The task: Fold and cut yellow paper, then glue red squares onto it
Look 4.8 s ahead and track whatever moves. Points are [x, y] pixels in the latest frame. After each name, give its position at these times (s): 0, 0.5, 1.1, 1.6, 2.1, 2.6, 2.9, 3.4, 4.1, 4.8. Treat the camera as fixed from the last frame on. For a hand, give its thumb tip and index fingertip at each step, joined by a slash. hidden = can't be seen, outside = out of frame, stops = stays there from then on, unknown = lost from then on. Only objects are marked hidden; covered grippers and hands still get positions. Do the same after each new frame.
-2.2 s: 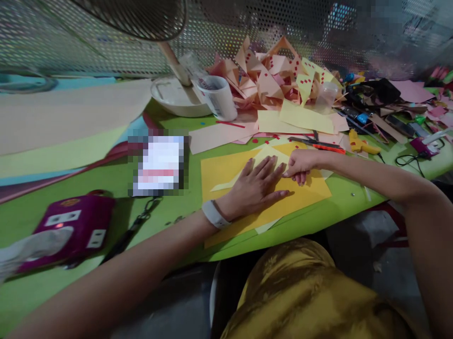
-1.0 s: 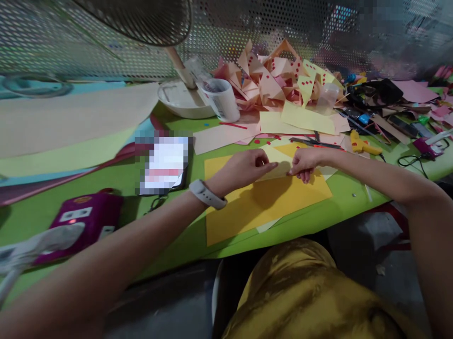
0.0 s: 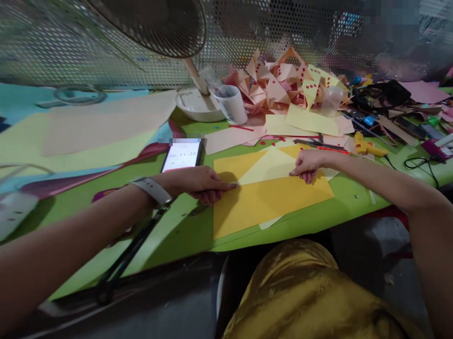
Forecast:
pale yellow folded paper: [271, 168] [270, 167] [265, 156] [263, 147] [260, 144] [260, 149] [264, 152] [264, 154] [266, 158] [268, 161]
left hand: [252, 178]/[236, 186] [236, 169]/[229, 172] [228, 139]/[224, 141] [208, 127]/[205, 131] [256, 153]/[260, 160] [252, 151]/[247, 162] [257, 157]/[254, 165] [262, 166]/[261, 167] [266, 169]/[266, 169] [275, 183]/[278, 181]
right hand: [288, 178]/[301, 178] [288, 179]/[292, 171] [289, 168]/[294, 166] [286, 162]/[293, 162] [278, 163]/[286, 163] [287, 156]/[268, 154] [276, 181]/[258, 182] [276, 183]/[260, 186] [276, 185]/[265, 189] [269, 172]/[274, 168]

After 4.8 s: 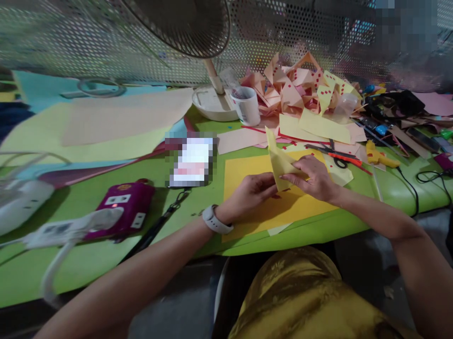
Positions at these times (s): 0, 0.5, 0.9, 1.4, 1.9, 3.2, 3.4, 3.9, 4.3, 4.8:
pale yellow folded paper: [281, 166] [281, 167] [294, 183] [294, 183] [291, 184] [267, 152] [268, 150] [272, 155] [270, 159] [271, 161]
left hand: [287, 189]/[289, 187] [287, 185]/[285, 194] [290, 191]/[284, 201] [289, 185]/[275, 201] [286, 184]/[268, 201] [261, 161]/[266, 168] [261, 160]/[265, 166] [269, 164]/[275, 171] [283, 179]/[280, 176] [284, 180]/[282, 182]
right hand: [281, 177]/[286, 173] [284, 168]/[289, 162] [280, 170]/[297, 174] [280, 171]/[298, 175] [282, 165]/[295, 173] [300, 145]/[297, 155] [306, 140]/[301, 151] [281, 169]/[287, 175] [279, 174]/[286, 177] [280, 172]/[288, 179]

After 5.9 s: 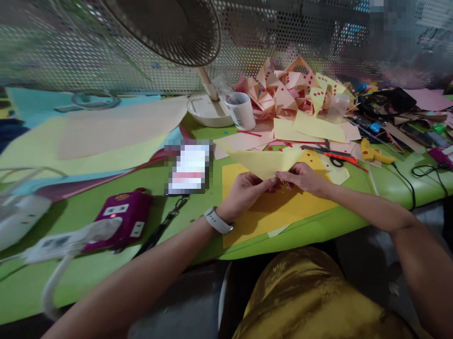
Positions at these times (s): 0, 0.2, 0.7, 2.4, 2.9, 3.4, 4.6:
pale yellow folded paper: [268, 162] [269, 161] [274, 167] [271, 168] [273, 169] hidden [274, 168]
black scissors: [327, 154] [327, 154] [327, 154] [327, 154] [327, 154] [327, 154] [319, 143]
orange utility knife: [343, 158] [343, 158] [343, 158] [343, 158] [343, 158] [346, 134] [343, 141]
left hand: [282, 181]/[280, 183] [280, 178]/[278, 182] [281, 192]/[279, 182] [263, 168]/[259, 170] [264, 171]/[261, 171] unknown
right hand: [273, 178]/[284, 185] [283, 165]/[291, 173] [289, 154]/[292, 171] unknown

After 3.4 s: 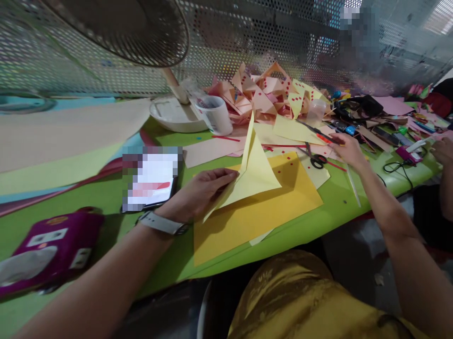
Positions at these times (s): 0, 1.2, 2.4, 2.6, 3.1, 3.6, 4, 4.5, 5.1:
pale yellow folded paper: hidden [253, 173] [252, 165] [253, 160] [206, 143] [209, 144] [211, 145] [213, 145] [215, 144]
black scissors: [311, 155] [297, 146] [280, 151] [277, 151] [266, 178] [262, 182] stops
right hand: [327, 144]/[326, 137] [289, 162]/[301, 145] [269, 163]/[281, 135] [265, 163]/[278, 143] [258, 192]/[266, 182] [254, 196]/[263, 191] stops

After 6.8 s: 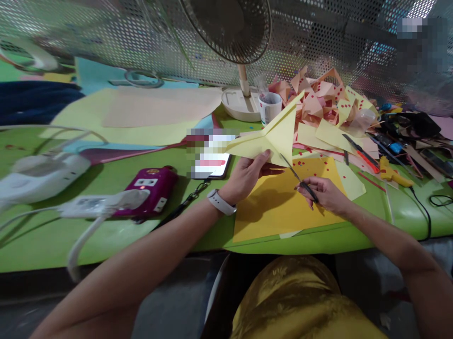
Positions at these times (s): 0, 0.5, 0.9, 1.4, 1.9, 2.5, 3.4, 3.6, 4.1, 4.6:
pale yellow folded paper: [273, 140] [274, 141] [275, 142] [279, 144] [281, 147] [286, 150] stops
left hand: [275, 151]/[272, 159] [276, 151]/[271, 165] [266, 147]/[264, 156] [271, 150]/[269, 160] [274, 152]/[273, 162] [276, 156]/[277, 159] [279, 159]/[281, 161] [280, 160]/[281, 167] stops

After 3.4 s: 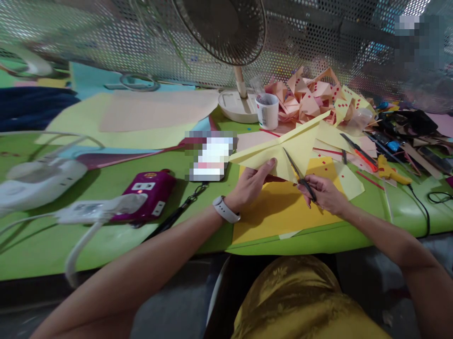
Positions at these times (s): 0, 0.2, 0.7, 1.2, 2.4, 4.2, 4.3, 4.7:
pale yellow folded paper: [285, 153] [286, 153] [286, 153] [286, 153] [284, 153] [282, 181] [281, 178] [286, 170]
black scissors: [300, 178] [300, 177] [300, 177] [300, 177] [301, 176] [354, 175] stops
right hand: [293, 189]/[300, 190] [293, 190]/[299, 189] [294, 189]/[299, 190] [293, 190]/[300, 189] [293, 190]/[297, 187] [317, 188]/[296, 189] [315, 187]/[294, 190] [313, 181]/[298, 178]

